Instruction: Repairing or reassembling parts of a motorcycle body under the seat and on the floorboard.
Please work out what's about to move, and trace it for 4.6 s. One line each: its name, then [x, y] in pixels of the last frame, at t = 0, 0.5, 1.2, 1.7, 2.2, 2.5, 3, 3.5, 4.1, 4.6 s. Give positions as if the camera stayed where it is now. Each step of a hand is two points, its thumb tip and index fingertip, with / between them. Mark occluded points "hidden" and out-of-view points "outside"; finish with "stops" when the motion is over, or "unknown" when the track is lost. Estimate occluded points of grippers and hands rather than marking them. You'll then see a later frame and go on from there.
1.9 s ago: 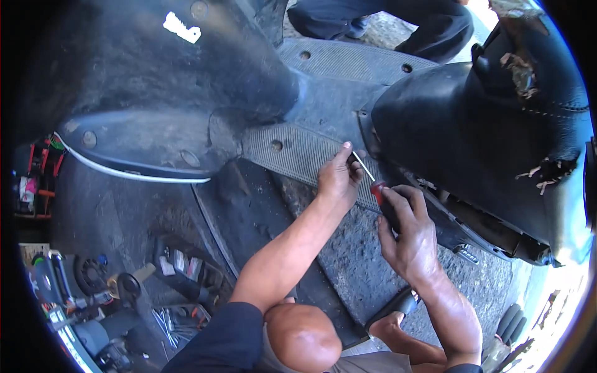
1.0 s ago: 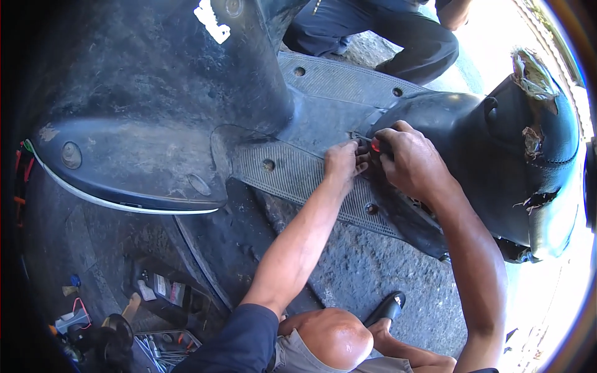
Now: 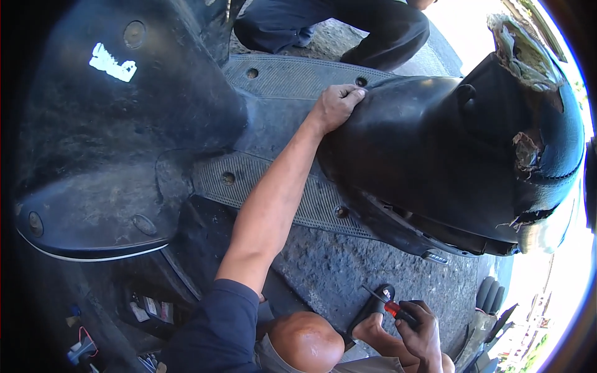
red and black handled screwdriver: [393, 309] [390, 310] [385, 315] [386, 316] [386, 311] [405, 268] [349, 135] [338, 127] [327, 125] [322, 127]
small dark screw: hidden [304, 152] [311, 141] [316, 133] [317, 131] [317, 130] [317, 133] hidden hidden hidden
left hand: [362, 92]/[363, 95] [311, 108]/[312, 101] [305, 154]/[306, 146] [311, 130]/[309, 124] [313, 132]/[307, 127] [312, 130]/[310, 126] [317, 131]/[317, 125] [314, 132]/[317, 126] [313, 137]/[316, 127] [317, 146]/[312, 127]
right hand: [399, 324]/[402, 307] [398, 327]/[401, 307] [394, 332]/[398, 309] [393, 333]/[398, 311] [395, 330]/[399, 308] [415, 293]/[421, 267] [366, 142]/[358, 123] [345, 135]/[342, 115] [339, 127]/[329, 114] [307, 116]/[320, 96]

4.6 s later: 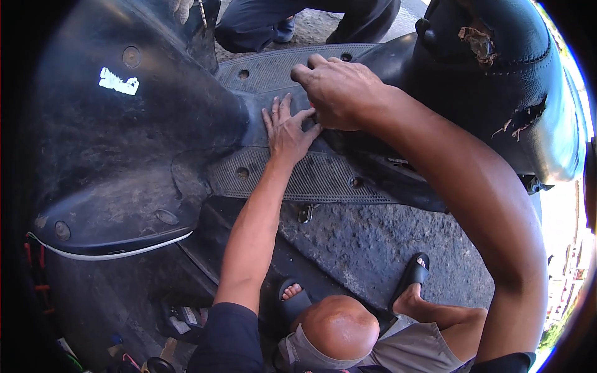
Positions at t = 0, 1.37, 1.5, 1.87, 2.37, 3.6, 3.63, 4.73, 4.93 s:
right hand: [299, 97]/[307, 78] [308, 93]/[313, 75] [301, 82]/[303, 64] [309, 89]/[305, 74] [300, 97]/[300, 74] [293, 97]/[298, 79] [295, 96]/[299, 77] [295, 87]/[302, 77] [295, 86]/[298, 73]

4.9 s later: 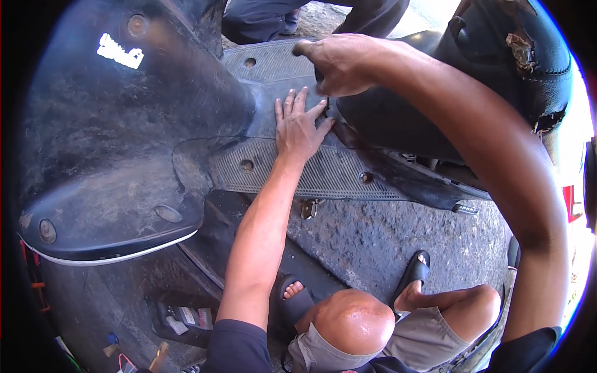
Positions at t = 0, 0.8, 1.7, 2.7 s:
red and black handled screwdriver: [322, 84] [315, 89] hidden [313, 115]
left hand: [329, 120]/[321, 102] [329, 117]/[321, 99] [342, 78]/[318, 61] [346, 95]/[319, 78]
right hand: [307, 74]/[309, 62] [314, 82]/[314, 64] [295, 97]/[295, 59] [308, 90]/[314, 36]

